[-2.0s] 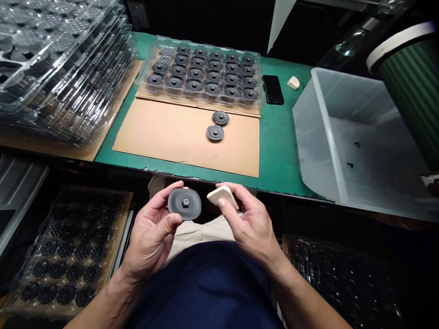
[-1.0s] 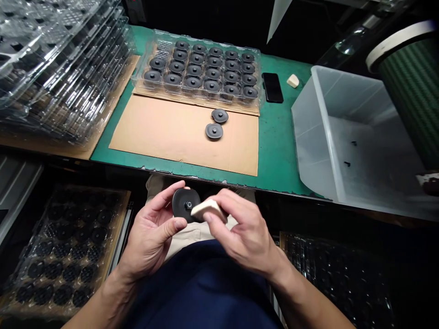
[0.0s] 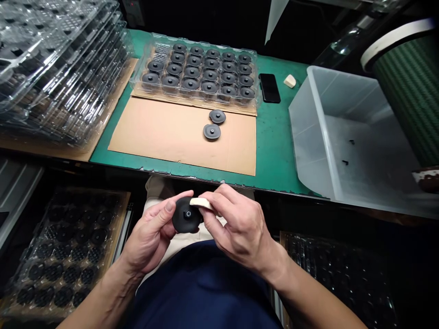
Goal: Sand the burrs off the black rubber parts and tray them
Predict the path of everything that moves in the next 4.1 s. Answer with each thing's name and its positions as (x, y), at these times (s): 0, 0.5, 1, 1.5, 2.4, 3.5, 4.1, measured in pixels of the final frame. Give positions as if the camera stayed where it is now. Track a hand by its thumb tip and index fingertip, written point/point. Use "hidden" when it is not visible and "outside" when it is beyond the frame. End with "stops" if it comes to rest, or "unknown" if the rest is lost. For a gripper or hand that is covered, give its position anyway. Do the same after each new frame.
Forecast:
black oval rubber part: (187, 215) (185, 211) (181, 201) (184, 207) (175, 212) (171, 209) (176, 232)
cream sanding sponge: (202, 204) (206, 213) (202, 215) (200, 201) (185, 203) (189, 214) (186, 220)
left hand: (177, 201)/(188, 192) (176, 199)/(188, 191) (174, 198)/(179, 182) (174, 201)/(184, 190) (167, 203)/(177, 190) (160, 204)/(169, 188) (171, 214)/(186, 213)
right hand: (209, 209)/(204, 214) (208, 212)/(209, 221) (204, 210)/(207, 224) (197, 208)/(193, 211) (189, 210)/(186, 212) (190, 212)/(199, 220) (193, 223)/(188, 219)

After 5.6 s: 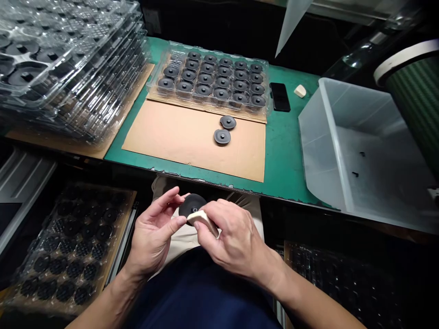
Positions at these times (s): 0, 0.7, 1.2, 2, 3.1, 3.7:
black oval rubber part: (193, 207) (194, 215) (193, 227) (199, 206) (201, 207) (201, 217)
cream sanding sponge: (202, 220) (206, 218) (195, 212) (204, 226) (208, 230) (214, 238)
left hand: (186, 216)/(176, 189) (188, 214)/(185, 195) (191, 222)/(191, 205) (199, 208)/(196, 188) (201, 205)/(201, 190) (202, 200)/(205, 202)
right hand: (203, 220)/(212, 231) (210, 220)/(216, 227) (203, 211)/(202, 212) (206, 207)/(204, 222) (209, 208)/(204, 223) (210, 215)/(204, 233)

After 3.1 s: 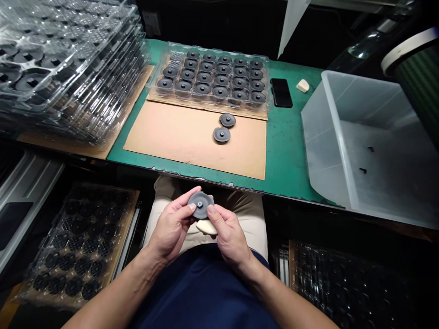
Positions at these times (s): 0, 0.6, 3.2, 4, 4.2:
black oval rubber part: (200, 205) (200, 214) (17, 70) hidden hidden
cream sanding sponge: (206, 228) (212, 235) hidden hidden hidden
left hand: (199, 203)/(201, 188) (200, 198)/(204, 200) outside outside outside
right hand: (208, 206)/(203, 221) (208, 212)/(203, 230) unknown

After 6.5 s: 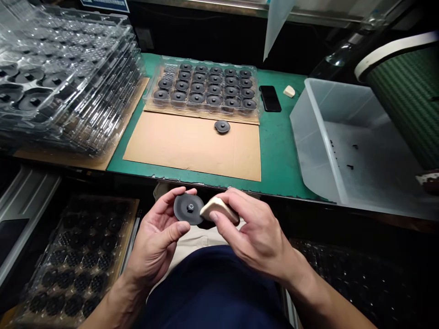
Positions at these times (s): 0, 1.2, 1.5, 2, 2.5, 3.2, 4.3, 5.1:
black oval rubber part: (189, 209) (187, 201) (190, 206) (189, 213) (195, 221) (191, 223) (190, 206) (190, 240)
cream sanding sponge: (217, 208) (223, 191) (217, 203) (212, 218) (208, 208) (209, 213) (208, 212) (193, 228)
left hand: (192, 220)/(183, 189) (186, 209)/(181, 183) (187, 209)/(185, 182) (178, 201)/(187, 189) (183, 206)/(196, 195) (181, 207)/(194, 197) (182, 208)/(183, 192) (186, 214)/(196, 227)
right hand: (217, 212)/(212, 217) (221, 194)/(218, 196) (216, 206)/(212, 213) (212, 215)/(215, 225) (216, 211)/(210, 215) (212, 216)/(213, 227) (205, 210)/(212, 221) (202, 224)/(191, 224)

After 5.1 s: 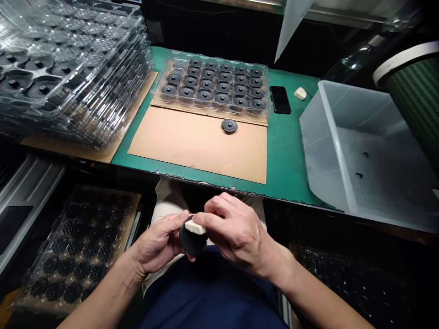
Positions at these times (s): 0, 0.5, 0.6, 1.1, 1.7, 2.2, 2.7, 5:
black oval rubber part: (192, 239) (192, 205) (190, 203) (189, 218) (200, 212) (201, 208) (202, 210) hidden
black oval rubber part: (229, 125) (229, 125) (229, 125) (229, 125) (229, 125) (229, 125) (229, 125) (243, 117)
cream sanding sponge: (196, 227) (199, 210) (199, 210) (204, 208) (209, 220) (213, 230) (217, 232) hidden
left hand: (190, 212)/(199, 226) (192, 220)/(184, 187) (193, 221)/(182, 187) (181, 224)/(185, 195) (191, 211)/(194, 191) (212, 211)/(204, 188) (202, 200)/(204, 192) (237, 122)/(248, 112)
right hand: (207, 223)/(195, 223) (201, 214)/(209, 227) (201, 213)/(206, 225) (206, 210)/(209, 216) (211, 210)/(210, 223) (217, 204)/(216, 229) (213, 205)/(214, 231) unknown

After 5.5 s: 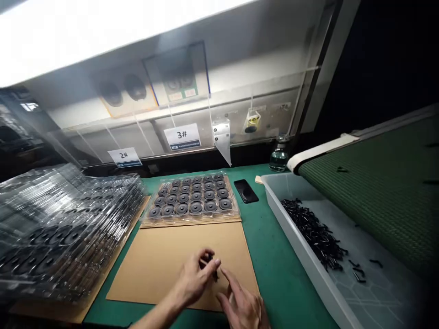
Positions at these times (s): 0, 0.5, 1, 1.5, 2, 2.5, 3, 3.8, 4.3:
black oval rubber part: (211, 266) outside outside outside outside outside outside outside outside
left hand: (219, 258)/(217, 259) outside outside outside outside outside outside outside outside
right hand: (224, 294)/(220, 275) outside outside outside outside outside outside outside outside

